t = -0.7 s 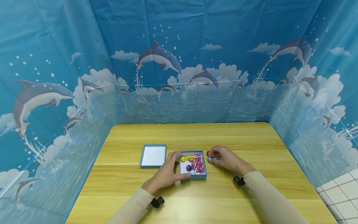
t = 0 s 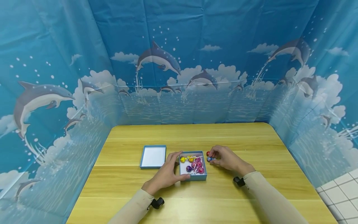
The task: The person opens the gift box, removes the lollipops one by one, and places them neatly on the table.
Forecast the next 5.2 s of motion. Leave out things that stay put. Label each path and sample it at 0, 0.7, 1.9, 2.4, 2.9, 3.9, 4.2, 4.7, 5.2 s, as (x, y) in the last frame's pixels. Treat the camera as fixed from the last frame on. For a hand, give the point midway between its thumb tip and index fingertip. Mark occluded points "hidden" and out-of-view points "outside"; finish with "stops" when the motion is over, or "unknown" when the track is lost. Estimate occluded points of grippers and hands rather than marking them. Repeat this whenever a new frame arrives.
yellow lollipop: (183, 160) (183, 160) (183, 160) (183, 164) (185, 168) (185, 164) (187, 160) (194, 158) (203, 156)
right hand: (215, 160) (214, 157) (190, 162) (188, 164) (190, 166) (189, 163) (192, 160) (199, 159) (206, 157)

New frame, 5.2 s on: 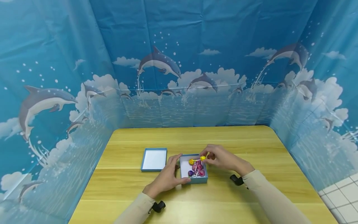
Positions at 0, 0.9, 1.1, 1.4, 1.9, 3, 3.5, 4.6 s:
yellow lollipop: (203, 158) (211, 163) (211, 163) (211, 165) (211, 167) (211, 167) (211, 167) hidden
right hand: (207, 159) (215, 163) (216, 164) (216, 166) (216, 167) (215, 166) (216, 167) (204, 162)

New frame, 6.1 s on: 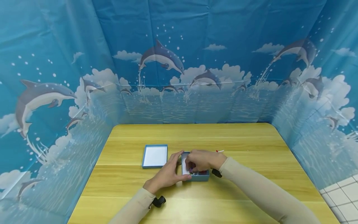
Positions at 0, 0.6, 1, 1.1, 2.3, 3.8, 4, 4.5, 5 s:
purple lollipop: (191, 170) (191, 169) (190, 167) (189, 166) (189, 159) (198, 157) (200, 156) (205, 159) (210, 161)
right hand: (195, 171) (195, 169) (195, 167) (194, 166) (193, 160) (204, 157) (205, 157) (210, 159) (215, 162)

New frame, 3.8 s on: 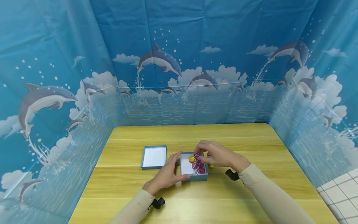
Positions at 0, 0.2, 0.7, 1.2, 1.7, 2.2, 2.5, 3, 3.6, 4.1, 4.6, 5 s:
purple lollipop: (196, 156) (198, 156) (202, 158) (208, 161) (212, 164) (213, 167) (214, 169) (213, 171) stops
right hand: (202, 157) (203, 156) (208, 158) (212, 161) (216, 164) (217, 167) (217, 169) (217, 171) (217, 171) (215, 167) (210, 161) (204, 164)

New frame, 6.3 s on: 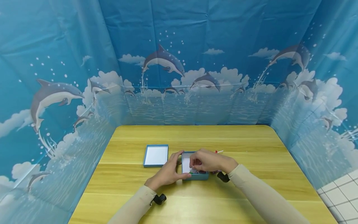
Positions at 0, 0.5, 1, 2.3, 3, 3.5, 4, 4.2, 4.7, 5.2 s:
green lollipop: hidden (192, 172) (194, 168) (203, 165) (212, 168) (215, 176) stops
right hand: (198, 169) (200, 167) (202, 162) (215, 160) (226, 165) (228, 173) (228, 176) (229, 177) (229, 177) (225, 170)

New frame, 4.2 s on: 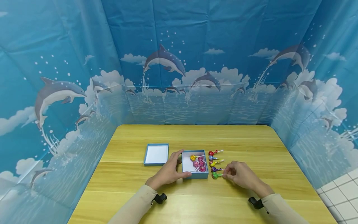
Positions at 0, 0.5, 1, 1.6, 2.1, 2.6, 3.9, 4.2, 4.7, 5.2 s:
orange-yellow lollipop: (193, 158) (193, 158) (193, 158) (193, 158) (193, 158) (193, 158) (189, 166) (189, 160) (199, 153) (214, 149)
right hand: (229, 177) (229, 177) (225, 169) (217, 159) (208, 157) (198, 160) (193, 166) (194, 160) (204, 153) (218, 149)

